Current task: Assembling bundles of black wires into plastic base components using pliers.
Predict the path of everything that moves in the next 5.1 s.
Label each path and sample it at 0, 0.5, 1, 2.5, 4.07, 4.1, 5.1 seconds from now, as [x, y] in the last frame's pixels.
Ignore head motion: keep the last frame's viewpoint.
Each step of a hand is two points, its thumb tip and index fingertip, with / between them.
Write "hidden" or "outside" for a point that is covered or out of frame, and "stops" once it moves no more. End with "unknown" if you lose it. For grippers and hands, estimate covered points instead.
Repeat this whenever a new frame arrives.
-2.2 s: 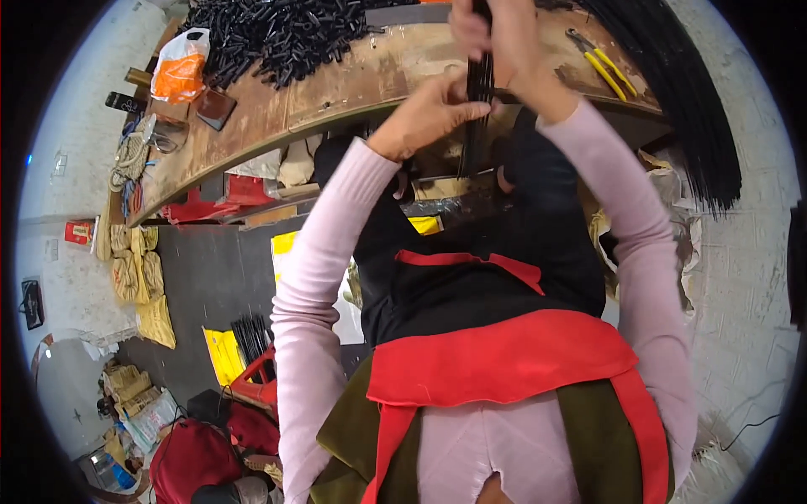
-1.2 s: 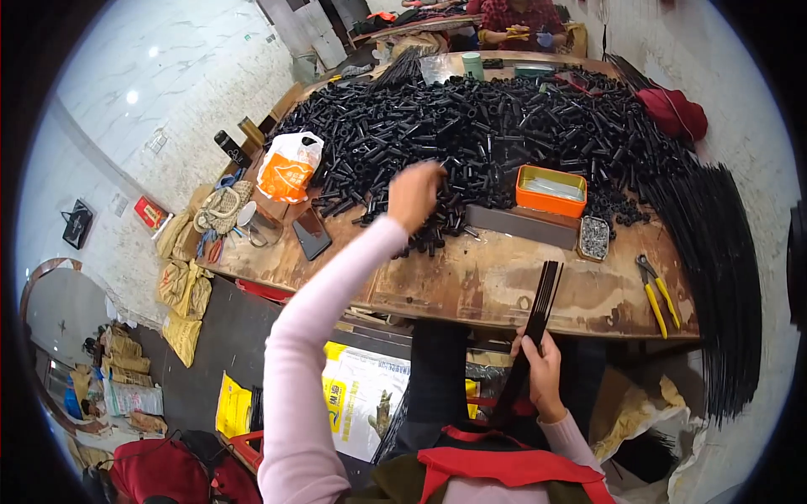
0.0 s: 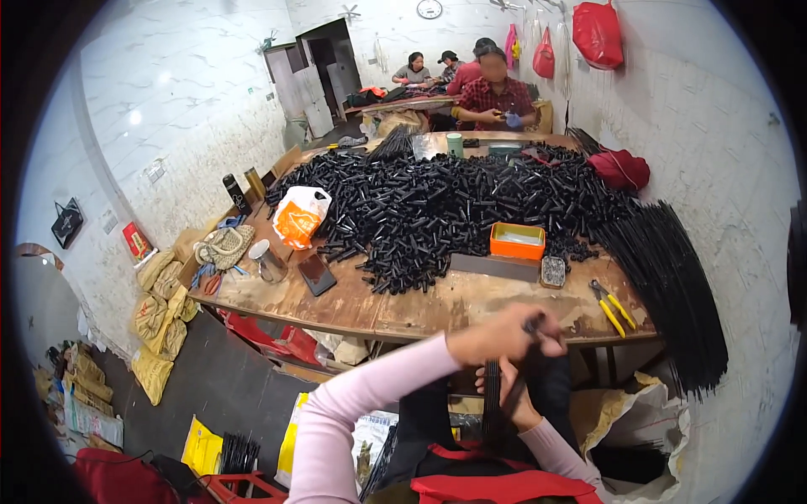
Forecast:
bundle of black wire ribs: [492, 403] [487, 444] [487, 446] [485, 446] stops
black plastic tubular base: [535, 325] [411, 361] [428, 370] [431, 377] [440, 384] [440, 384] [454, 350]
left hand: [551, 349]/[546, 338] [428, 349]/[434, 347] [438, 356]/[444, 355] [454, 372]/[462, 368] [458, 376]/[477, 372] [458, 376]/[476, 372] [471, 346]/[488, 347]
right hand: [502, 362]/[478, 368] [478, 399]/[473, 400] [476, 404]/[473, 404] [472, 403]/[471, 402] [479, 395]/[470, 391] [479, 394]/[470, 390] [472, 397]/[461, 384]

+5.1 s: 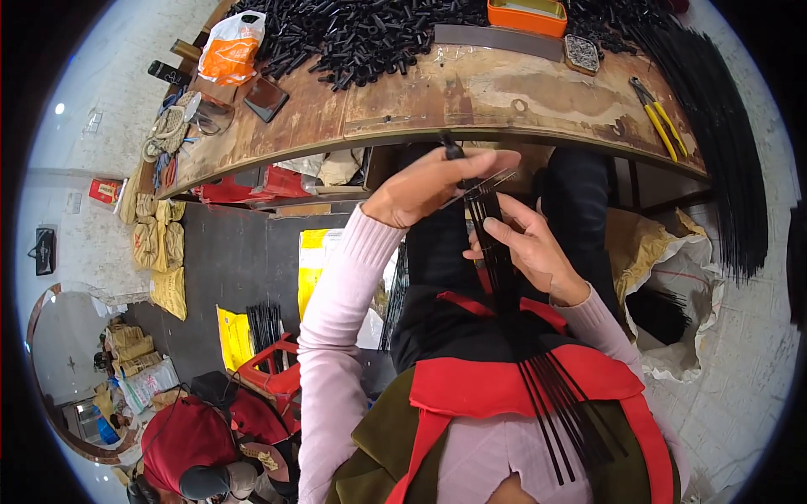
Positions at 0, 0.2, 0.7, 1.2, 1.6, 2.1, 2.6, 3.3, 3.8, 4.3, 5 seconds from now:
bundle of black wire ribs: [504, 290] [504, 287] [504, 287] [506, 289] [506, 284] [505, 287] [504, 279] [443, 216] [443, 199] [440, 194] [465, 182]
black plastic tubular base: [455, 154] [465, 163] [464, 150] [472, 155] [465, 160] [464, 159] [467, 156] [433, 137] [433, 128] [432, 128] [463, 104]
left hand: [481, 147]/[504, 148] [452, 157]/[473, 135] [464, 153]/[459, 131] [473, 161]/[473, 140] [463, 192]/[452, 169] [467, 193]/[453, 181] [465, 189]/[466, 160] [440, 177]/[444, 149] [439, 163]/[445, 138] [435, 157]/[443, 138] [438, 139]/[449, 134]
right hand: [488, 222]/[471, 202] [490, 222]/[473, 200] [492, 220]/[476, 195] [496, 217]/[479, 197] [493, 217]/[474, 197] [492, 214]/[474, 199] [490, 210]/[471, 195] [468, 203]/[462, 186] [469, 191]/[460, 184] [467, 189]/[458, 182] [482, 169]/[473, 161]

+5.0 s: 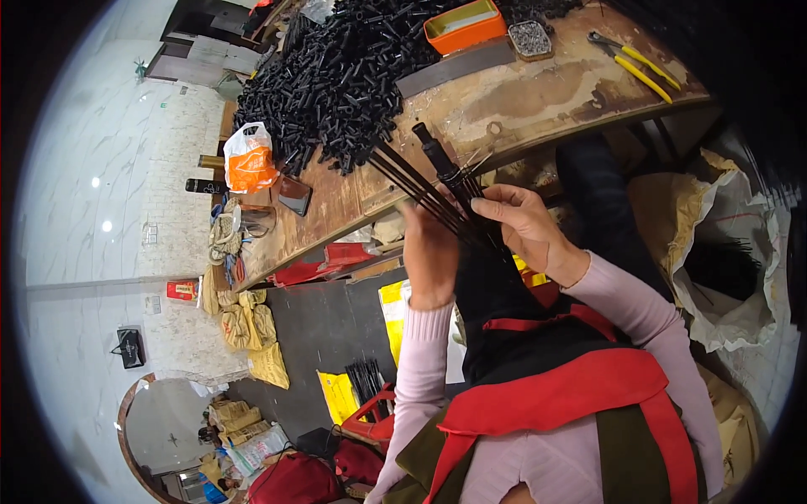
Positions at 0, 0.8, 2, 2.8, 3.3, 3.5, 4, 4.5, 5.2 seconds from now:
bundle of black wire ribs: [467, 224] [437, 230] [431, 226] [436, 231] [446, 225] [434, 226] [473, 218] [487, 223] [493, 236]
black plastic tubular base: [436, 154] [429, 173] [425, 180] [424, 184] [437, 187] [443, 217] [478, 201] [490, 193] [504, 192]
yellow-handled pliers: [632, 62] [632, 62] [632, 62] [632, 62] [632, 62] [632, 62] [623, 53] [582, 233] [574, 213]
left hand: [426, 197]/[439, 185] [457, 208]/[455, 196] [466, 208]/[456, 199] [468, 210]/[468, 201] [475, 210]/[483, 204] [474, 217]/[486, 211] [519, 225]/[513, 207] [524, 231]/[536, 207] [538, 245]/[539, 206]
right hand: [476, 208]/[469, 201] [471, 217]/[471, 206] [473, 221]/[473, 210] [474, 225]/[472, 219] [483, 221]/[459, 216] [498, 232]/[492, 225] [627, 68]/[633, 52] [577, 246]/[559, 222] [593, 221]/[587, 182]

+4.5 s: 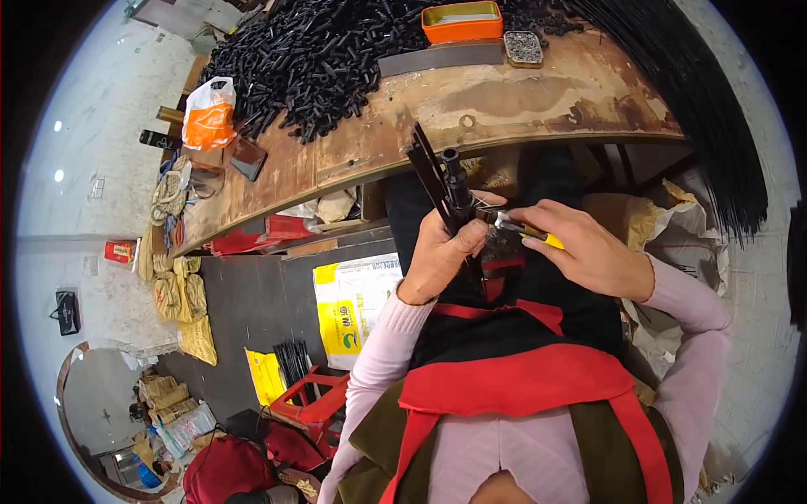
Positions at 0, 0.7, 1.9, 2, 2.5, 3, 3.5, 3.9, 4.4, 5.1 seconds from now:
bundle of black wire ribs: [449, 212] [453, 225] [437, 215] [442, 215] [439, 215] [441, 209] [425, 207] [436, 210] [435, 207] [435, 217]
black plastic tubular base: [456, 183] [470, 184] [449, 181] [456, 182] [454, 182] [457, 177] [433, 174] [442, 174] [446, 178] [451, 187]
yellow-handled pliers: [540, 234] [536, 224] [513, 231] [520, 229] [515, 240] [515, 233] [500, 214] [515, 190] [522, 203] [503, 260]
left hand: [486, 223]/[498, 204] [497, 239]/[502, 203] [472, 226]/[492, 204] [472, 226]/[490, 208] [467, 227]/[472, 231] [478, 221]/[484, 223] [457, 207]/[459, 204] [469, 210]/[466, 209] [471, 216]/[469, 212] [469, 228]/[482, 196]
right hand: [533, 246]/[518, 221] [556, 223]/[558, 187] [536, 253]/[535, 222] [539, 251]/[535, 222] [516, 257]/[535, 269] [521, 243]/[551, 255] [525, 225]/[498, 189] [550, 194]/[506, 158] [548, 197]/[510, 156] [527, 286]/[520, 254]

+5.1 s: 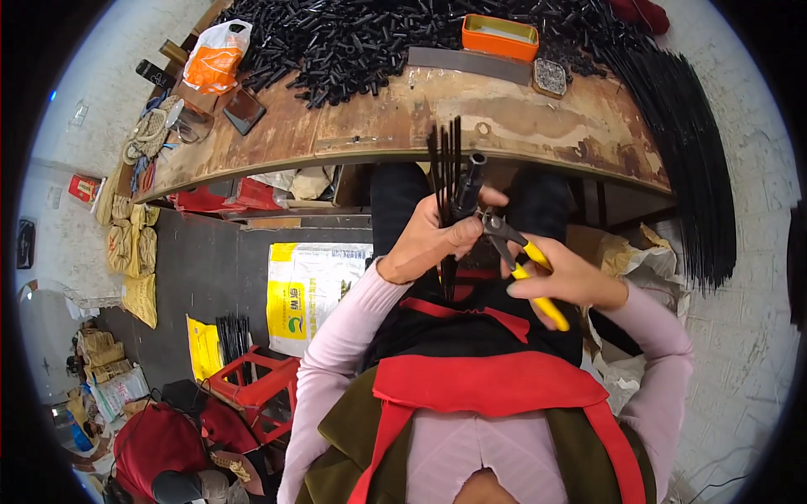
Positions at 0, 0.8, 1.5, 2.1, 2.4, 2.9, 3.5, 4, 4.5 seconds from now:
bundle of black wire ribs: [448, 208] [445, 204] [432, 204] [431, 214] [440, 213] [446, 217] [452, 224] [442, 178] [456, 169]
black plastic tubular base: [470, 183] [467, 172] [451, 169] [448, 184] [460, 182] [466, 186] [470, 201] [453, 153] [472, 141]
yellow-handled pliers: [522, 258] [528, 251] [496, 231] [512, 246] [529, 229] [523, 256] [539, 269] [551, 222] [551, 77]
left hand: [483, 224]/[494, 199] [480, 212]/[494, 197] [474, 209]/[474, 196] [474, 231]/[486, 204] [486, 235]/[493, 206] [489, 236]/[483, 220] [491, 255]/[485, 238] [474, 196]/[479, 178] [474, 161]/[484, 176]
right hand: [521, 292]/[516, 261] [532, 277]/[524, 260] [489, 243]/[485, 246] [513, 286]/[509, 260] [539, 259]/[536, 216] [523, 269]/[520, 265] [538, 277]/[541, 306] [537, 223]/[541, 213] [560, 81]/[557, 74]

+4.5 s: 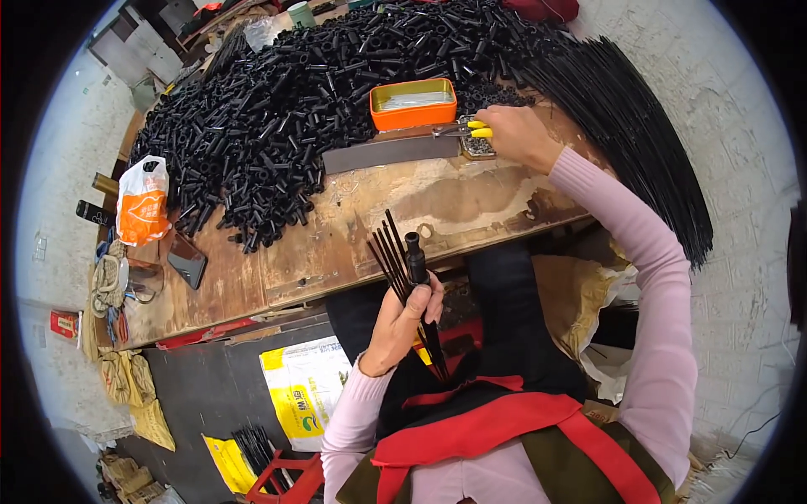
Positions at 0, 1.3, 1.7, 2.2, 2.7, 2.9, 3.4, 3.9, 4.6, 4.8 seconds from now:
bundle of black wire ribs: [409, 296] [396, 336] [398, 339] [377, 364] [405, 359] [405, 359] [400, 356] [397, 352] [407, 356] [406, 360]
black plastic tubular base: [415, 260] [405, 301] [410, 305] [382, 328] [418, 325] [418, 323] [410, 322] [406, 318] [420, 322] [419, 327]
yellow-handled pliers: [477, 129] [489, 178] [465, 195] [462, 319] [488, 327] [488, 330] [484, 329] [479, 330] [500, 350] [503, 361]
left hand: [424, 286]/[438, 289] [416, 334]/[431, 329] [418, 338]/[432, 334] [375, 359]/[417, 316] [405, 358]/[444, 314] [407, 353]/[447, 314] [406, 359]/[438, 312] [407, 358]/[434, 304] [406, 351]/[448, 335] [408, 358]/[448, 340]
right hand: [487, 130]/[482, 123] [494, 193]/[495, 183] [474, 201]/[466, 185] [436, 345]/[434, 329] [453, 345]/[455, 340] [452, 349]/[450, 335] [445, 344]/[441, 327] [442, 339]/[444, 330] [489, 366]/[472, 347] [489, 373]/[469, 352]

